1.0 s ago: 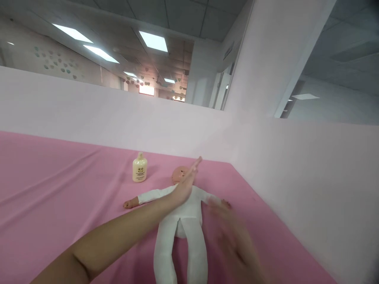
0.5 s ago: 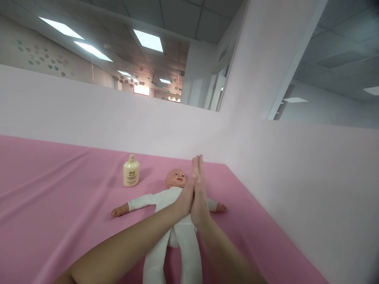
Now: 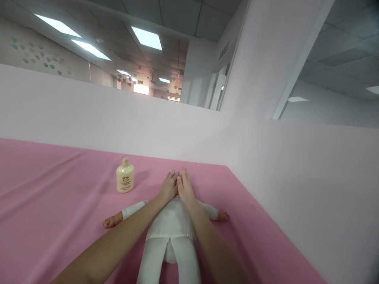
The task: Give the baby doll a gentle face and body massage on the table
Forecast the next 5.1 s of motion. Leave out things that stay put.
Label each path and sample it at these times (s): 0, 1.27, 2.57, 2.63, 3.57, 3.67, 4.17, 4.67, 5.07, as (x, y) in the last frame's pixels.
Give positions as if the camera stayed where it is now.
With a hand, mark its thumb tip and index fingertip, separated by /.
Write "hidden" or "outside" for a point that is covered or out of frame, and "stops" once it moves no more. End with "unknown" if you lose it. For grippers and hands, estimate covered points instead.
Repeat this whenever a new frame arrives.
right hand: (178, 177)/(182, 169) (180, 183)/(185, 176) (180, 183)/(180, 174) (180, 183)/(179, 175) (186, 180)/(183, 177) (186, 180)/(183, 178) (185, 180)/(184, 177) (180, 184)/(184, 178) (187, 181)/(182, 181)

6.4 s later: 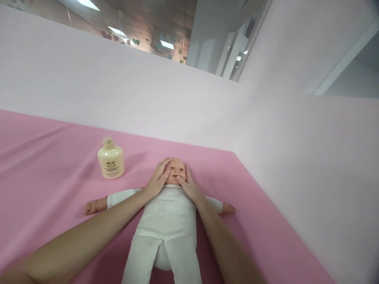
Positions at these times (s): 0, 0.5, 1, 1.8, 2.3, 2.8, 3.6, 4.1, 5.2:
baby doll in white onesie: (168, 214) (168, 214) (168, 214) (168, 214) (169, 214) (170, 208) (170, 206) (169, 207) (166, 216)
left hand: (169, 170)/(171, 159) (173, 173)/(172, 159) (165, 167)/(171, 160) (177, 178)/(172, 159) (177, 179)/(172, 159) (178, 179)/(172, 158) (168, 162)/(175, 162) (126, 142)/(125, 141) (176, 215)/(181, 197)
right hand: (177, 176)/(186, 164) (176, 177)/(185, 163) (188, 168)/(185, 163) (176, 176)/(185, 163) (172, 187)/(185, 162) (173, 182)/(184, 162) (189, 176)/(184, 172) (187, 179)/(183, 174) (179, 200)/(184, 187)

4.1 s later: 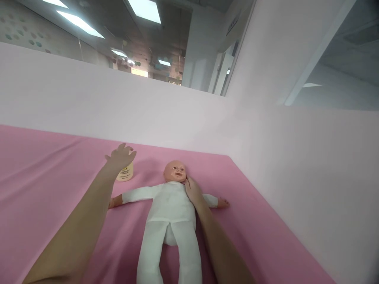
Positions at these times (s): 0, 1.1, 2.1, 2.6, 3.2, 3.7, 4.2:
left hand: (135, 150)/(133, 149) (178, 208)/(183, 193) (163, 194)/(163, 184) (157, 191)/(161, 186) (160, 193)/(165, 185) stops
right hand: (187, 179)/(184, 176) (180, 197)/(185, 187) (180, 197)/(186, 186) (185, 199)/(187, 189) (165, 200)/(171, 185) (124, 269)/(124, 250) (153, 251)/(150, 225)

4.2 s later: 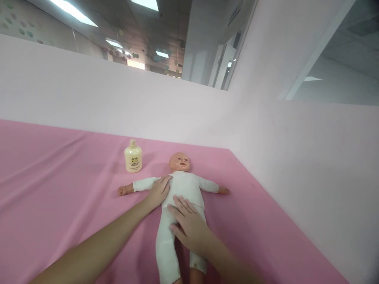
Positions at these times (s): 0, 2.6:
left hand: (169, 183)/(173, 178) (167, 172)/(162, 165)
right hand: (170, 229)/(164, 209) (205, 173)/(209, 168)

